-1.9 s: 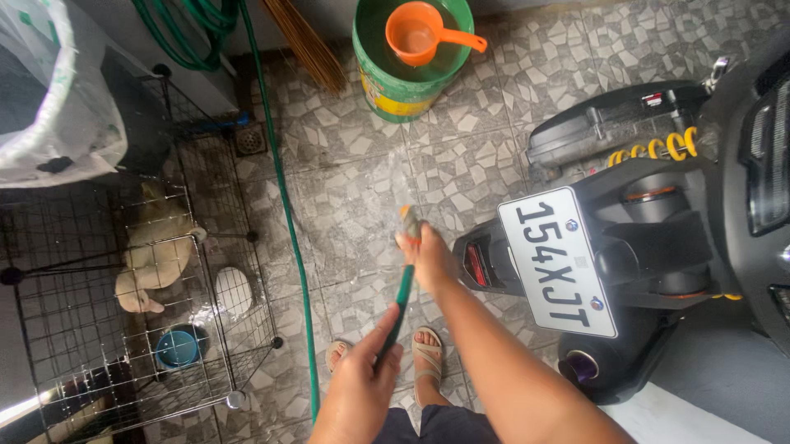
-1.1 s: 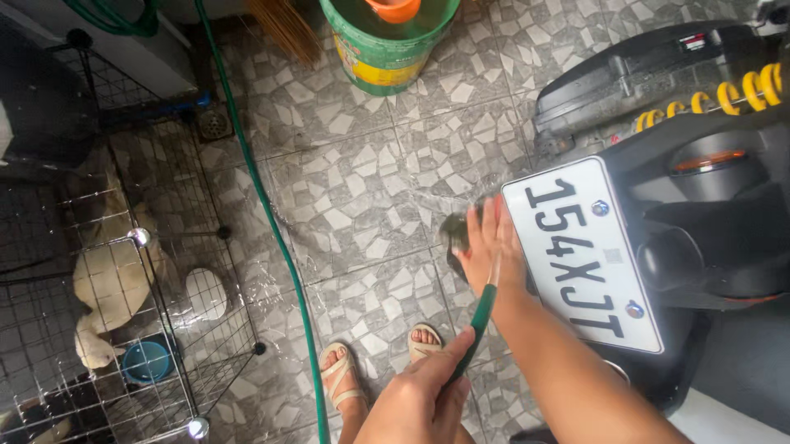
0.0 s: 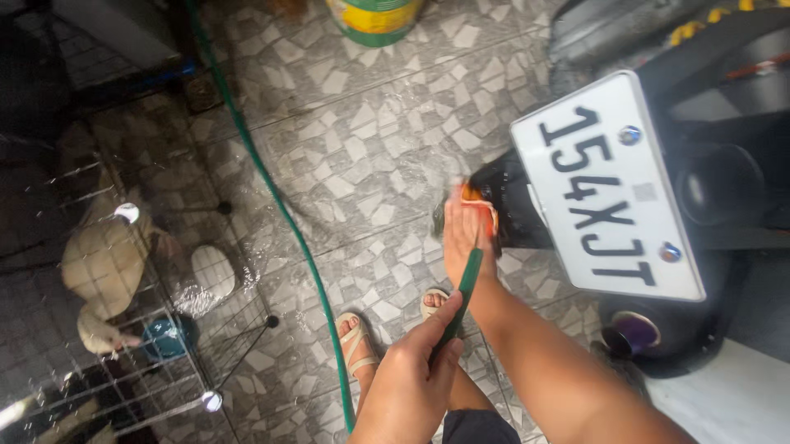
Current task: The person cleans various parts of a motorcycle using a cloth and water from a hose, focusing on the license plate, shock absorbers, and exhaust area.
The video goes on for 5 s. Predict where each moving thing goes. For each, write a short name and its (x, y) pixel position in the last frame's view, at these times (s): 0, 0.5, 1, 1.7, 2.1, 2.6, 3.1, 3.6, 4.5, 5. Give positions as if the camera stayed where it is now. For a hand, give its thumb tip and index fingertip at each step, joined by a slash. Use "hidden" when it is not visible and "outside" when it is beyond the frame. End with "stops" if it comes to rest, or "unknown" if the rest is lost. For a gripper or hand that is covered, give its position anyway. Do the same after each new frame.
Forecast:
green garden hose: (463, 294) (470, 289) (482, 289) (484, 294) (477, 288) (443, 283) (443, 290) (453, 273) (508, 254) (581, 242)
red-orange and olive cleaning cloth: (469, 210) (482, 194) (478, 195) (524, 242) (524, 237) (466, 200) (542, 237) (565, 199) (551, 171) (619, 177)
left hand: (458, 354)/(455, 297) (462, 344)/(458, 297) (468, 343)/(465, 299) (467, 356)/(469, 308) (459, 351)/(462, 297) (426, 347)/(429, 295) (416, 359)/(430, 298) (429, 350)/(433, 291) (468, 339)/(490, 264) (516, 351)/(542, 255)
right hand: (458, 230)/(457, 201) (453, 215)/(449, 182) (458, 215)/(456, 188) (527, 273)/(532, 233) (523, 258)/(519, 237) (455, 215)/(454, 182) (535, 261)/(525, 229) (521, 222)/(531, 165) (538, 202)/(547, 143) (550, 219)/(546, 179)

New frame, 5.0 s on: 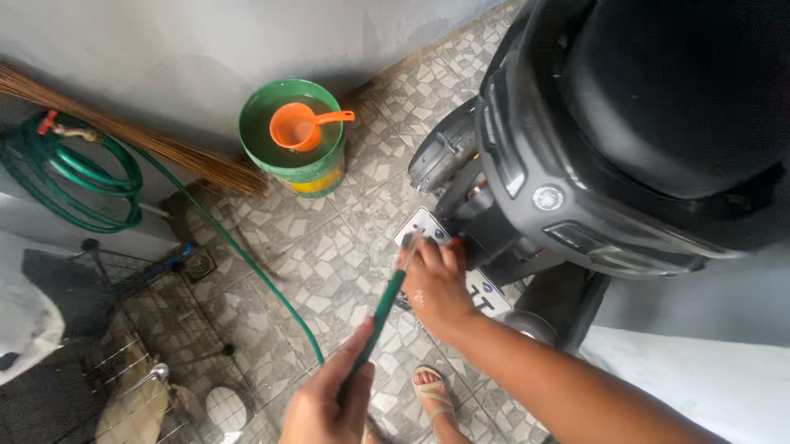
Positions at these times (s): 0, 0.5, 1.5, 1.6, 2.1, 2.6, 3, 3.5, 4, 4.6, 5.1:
green garden hose: (383, 308) (443, 286) (427, 276) (428, 277) (394, 254) (361, 199) (393, 109) (405, 83) (396, 87) (404, 106) (420, 122)
red-orange and olive cleaning cloth: (442, 250) (447, 216) (476, 208) (462, 220) (518, 254) (486, 246) (457, 153) (472, 160) (460, 149) (462, 199) (510, 210)
left hand: (368, 371)/(366, 321) (433, 335)/(431, 290) (410, 314)/(413, 273) (414, 310)/(422, 264) (378, 287)/(383, 250) (348, 220)/(357, 192) (368, 125)/(379, 110) (378, 92)/(396, 81) (369, 94)/(388, 83) (381, 114)/(399, 105) (394, 130)/(411, 126)
right hand: (414, 287)/(406, 264) (447, 231)/(459, 190) (469, 228)/(492, 200) (479, 248)/(494, 219) (499, 268)/(508, 259) (489, 255)/(501, 239) (455, 160)/(482, 145) (451, 149)/(484, 136) (435, 149)/(467, 135) (462, 196)/(458, 207) (515, 198)/(533, 223)

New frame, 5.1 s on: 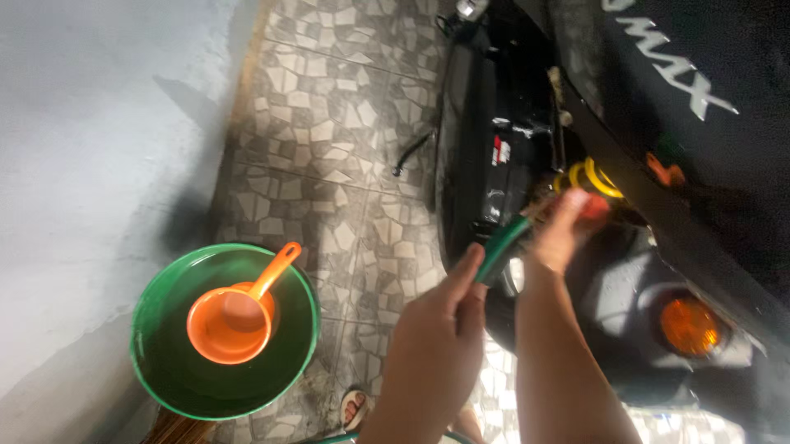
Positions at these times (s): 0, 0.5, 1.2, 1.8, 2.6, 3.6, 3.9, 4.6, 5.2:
green garden hose: (496, 248) (502, 249) (479, 257) (476, 259) (474, 253) (412, 268) (394, 262) (431, 259) (432, 262)
red-orange and olive cleaning cloth: (574, 206) (587, 213) (531, 265) (479, 307) (510, 273) (459, 279) (454, 279) (503, 230) (522, 243)
left hand: (476, 296)/(474, 251) (481, 291)/(479, 254) (463, 282)/(464, 251) (459, 289)/(459, 256) (458, 287)/(453, 250) (395, 305)/(391, 272) (381, 302)/(373, 273) (411, 299)/(407, 264) (422, 307)/(415, 264)
right hand: (590, 200)/(602, 202) (586, 213)/(624, 230) (536, 247)/(529, 236) (498, 280)/(486, 271) (529, 255)/(512, 256) (492, 260)/(470, 243) (482, 257)/(462, 251) (521, 237)/(545, 222) (515, 256)/(525, 235)

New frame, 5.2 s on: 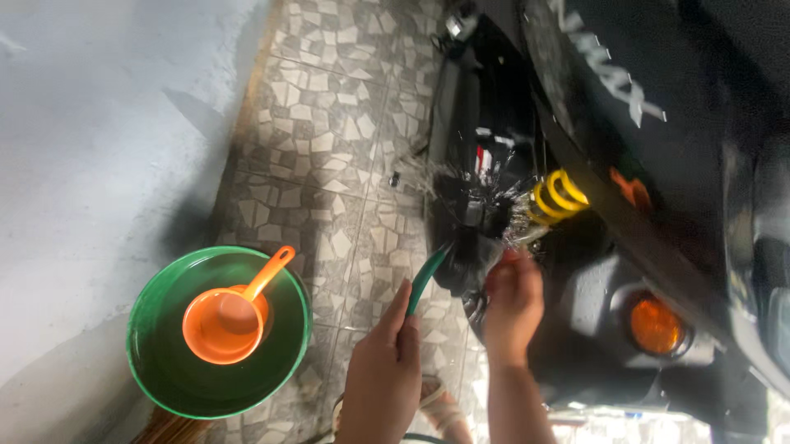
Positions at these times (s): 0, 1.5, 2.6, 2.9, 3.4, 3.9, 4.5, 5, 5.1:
green garden hose: (423, 276) (381, 273) (436, 243) (445, 244) (456, 237) (483, 240) (474, 251) (476, 270) (475, 267)
red-orange and olive cleaning cloth: (509, 259) (472, 186) (518, 159) (520, 151) (504, 278) (536, 220) (509, 219) (512, 282) (577, 252)
left hand: (413, 322)/(406, 278) (386, 311)/(369, 272) (415, 299)/(414, 250) (425, 297)/(424, 248) (444, 293)/(435, 247) (469, 291)/(463, 250) (459, 295)/(455, 257) (460, 309)/(460, 268) (457, 306)/(458, 269)
right hand: (501, 272)/(511, 252) (457, 192)/(465, 173) (546, 119)/(536, 153) (513, 160)/(538, 140) (545, 255)/(527, 245) (597, 197)/(574, 182) (565, 226)/(565, 219) (507, 270)/(516, 248) (532, 280)/(529, 255)

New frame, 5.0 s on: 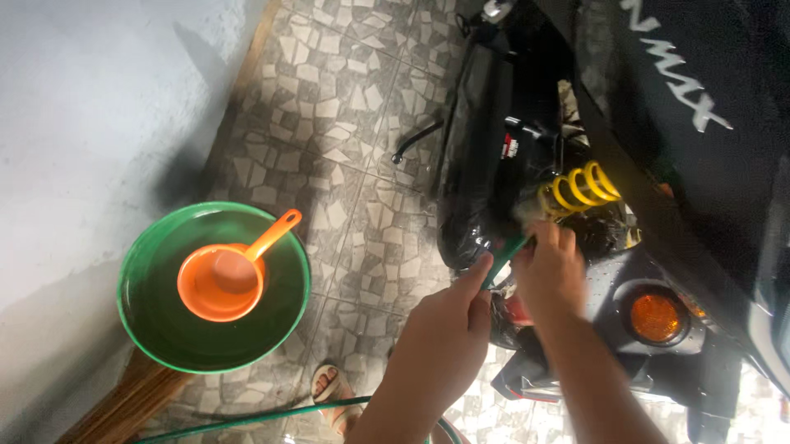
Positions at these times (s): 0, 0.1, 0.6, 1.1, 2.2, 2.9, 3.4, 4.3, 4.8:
green garden hose: (502, 258) (501, 255) (484, 245) (536, 268) outside outside outside outside (754, 320)
red-orange and olive cleaning cloth: (528, 265) (599, 240) (569, 243) (596, 255) (596, 355) outside (659, 347) (668, 290) (665, 295)
left hand: (484, 296)/(485, 254) (482, 293)/(483, 256) (468, 287)/(472, 246) (518, 311)/(523, 264) outside outside outside outside (768, 337)/(737, 304)
right hand: (525, 254)/(536, 232) (549, 266)/(549, 240) (601, 204)/(610, 201) (562, 277)/(545, 239) (637, 334)/(603, 312) outside (672, 359)/(651, 331) (654, 298)/(666, 290) (675, 296)/(658, 257)

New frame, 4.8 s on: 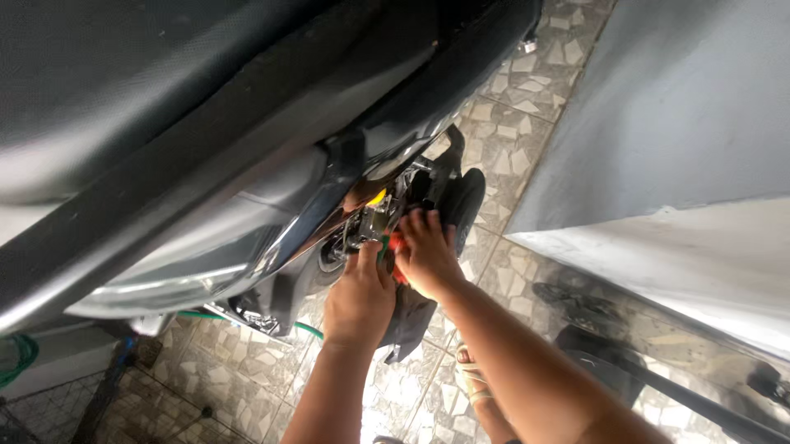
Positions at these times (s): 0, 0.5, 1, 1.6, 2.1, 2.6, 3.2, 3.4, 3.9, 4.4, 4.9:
green garden hose: (381, 254) (367, 251) (349, 382) (328, 267) (324, 276) (338, 272) (344, 281) (359, 276) (360, 284) (363, 277) (360, 272)
red-orange and olive cleaning cloth: (400, 249) (450, 203) (377, 225) (379, 237) (381, 247) (358, 233) (355, 223) (416, 192) (401, 184) (393, 192) (384, 190)
left hand: (381, 266)/(377, 242) (367, 261)/(363, 241) (351, 262)/(335, 229) (336, 283)/(324, 250) (328, 282)/(315, 264) (343, 284)/(337, 268) (353, 287)/(343, 269) (360, 296)/(355, 268) (363, 286)/(353, 259) (366, 285)/(361, 260) (365, 279)/(361, 253)
right hand: (400, 250)/(406, 220) (453, 199)/(450, 200) (393, 192)/(376, 202) (365, 126)/(349, 125) (398, 216)/(380, 215) (318, 222)/(314, 227) (358, 229)/(346, 213) (368, 211)/(357, 205) (401, 182)/(407, 175) (397, 139)/(380, 141) (377, 155)/(373, 156)

